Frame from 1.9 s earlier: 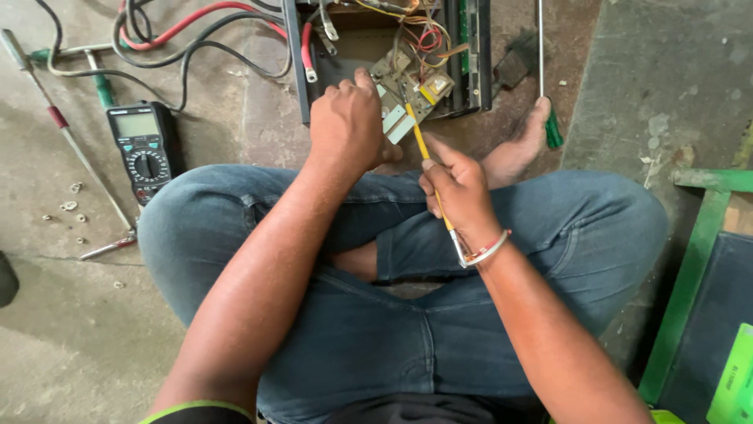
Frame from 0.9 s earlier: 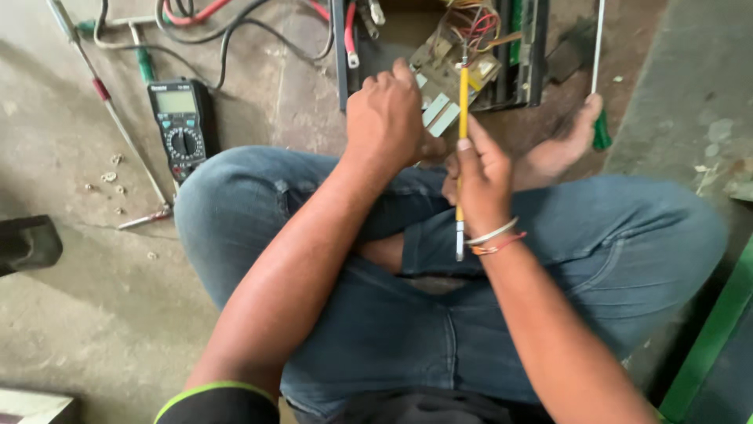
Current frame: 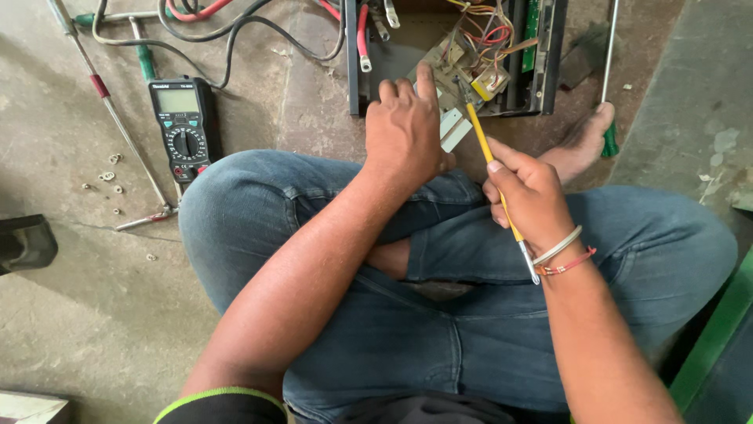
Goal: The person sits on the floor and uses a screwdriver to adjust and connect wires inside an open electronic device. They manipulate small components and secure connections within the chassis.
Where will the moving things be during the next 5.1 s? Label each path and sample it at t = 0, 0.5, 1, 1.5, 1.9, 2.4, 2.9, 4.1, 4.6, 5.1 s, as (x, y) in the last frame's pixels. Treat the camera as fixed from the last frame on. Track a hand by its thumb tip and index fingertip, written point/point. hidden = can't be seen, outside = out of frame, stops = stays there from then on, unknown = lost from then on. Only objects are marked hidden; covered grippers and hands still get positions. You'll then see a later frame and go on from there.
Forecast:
right hand: (490, 167)/(479, 140) (482, 174)/(475, 139) (486, 170)/(476, 139) (496, 161)/(480, 137) (496, 163)/(478, 138) (492, 163)/(476, 136) (492, 158)/(474, 137) (479, 163)/(472, 131) (492, 154)/(473, 133) (477, 159)/(470, 132)

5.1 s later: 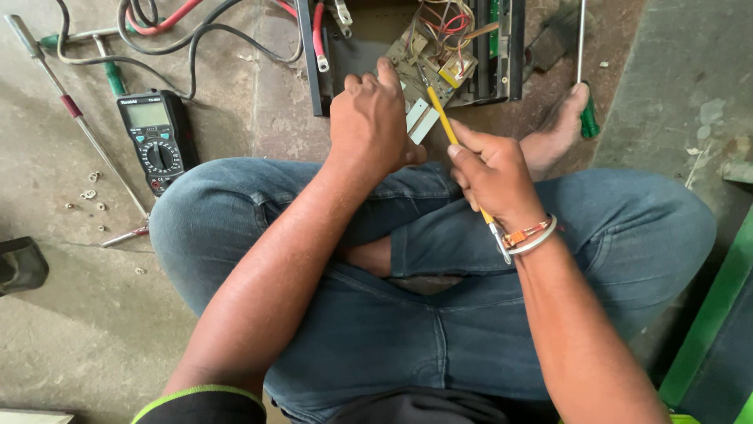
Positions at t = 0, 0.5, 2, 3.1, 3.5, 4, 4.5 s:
yellow-handled screwdriver: (461, 158) (463, 156) (457, 159) (452, 162) (425, 146) (484, 152) (471, 166)
left hand: (416, 159)/(376, 65) (419, 154)/(378, 73) (416, 158)/(375, 64) (416, 160)/(375, 59) (420, 144)/(384, 87) (418, 156)/(383, 43) (438, 143)/(401, 47)
right hand: (451, 150)/(444, 122) (459, 144)/(444, 121) (446, 155)/(442, 121) (439, 164)/(441, 123) (428, 164)/(434, 124) (471, 161)/(467, 125) (465, 156)/(451, 136)

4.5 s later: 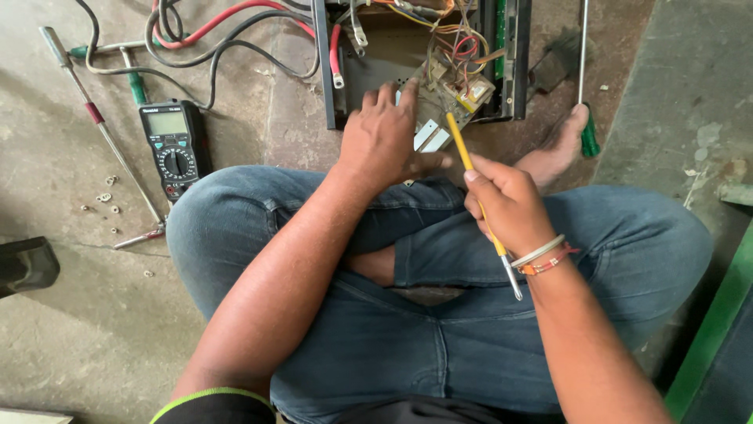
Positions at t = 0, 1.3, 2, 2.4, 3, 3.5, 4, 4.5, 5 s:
yellow-handled screwdriver: (476, 185) (527, 83) (522, 86) (515, 93) stops
left hand: (445, 162)/(409, 73) (433, 87)/(429, 86) (437, 86)/(425, 88) (427, 88)/(412, 88) (407, 83)/(404, 66) (420, 84)/(413, 84) (430, 82)/(423, 71) (431, 86)/(419, 58) (421, 76)/(407, 60)
right hand: (470, 176)/(458, 156) (492, 89)/(520, 67) (488, 91)/(520, 72) (473, 98)/(514, 76) (473, 97)/(512, 80) (470, 98)/(509, 81) (473, 95)/(513, 78) stops

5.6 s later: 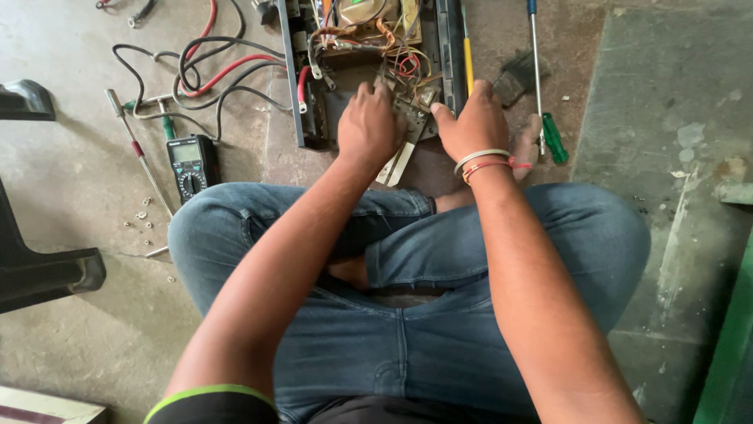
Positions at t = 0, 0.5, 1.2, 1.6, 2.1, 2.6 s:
yellow-handled screwdriver: (472, 102) (486, 91) (411, 165) (403, 167) stops
circuit board with heat sinks: (409, 121) (388, 103) (377, 112) (379, 113) (383, 114) (387, 116)
left hand: (397, 116)/(381, 91) (392, 141)/(358, 96) (391, 140)/(352, 84) (390, 139)/(358, 88) (393, 142)/(363, 90) (392, 144)/(375, 101)
right hand: (435, 104)/(474, 90) (470, 82)/(485, 70) (394, 152)/(397, 130) (389, 151)/(388, 134) (389, 147)/(390, 131) (388, 146)/(389, 126)

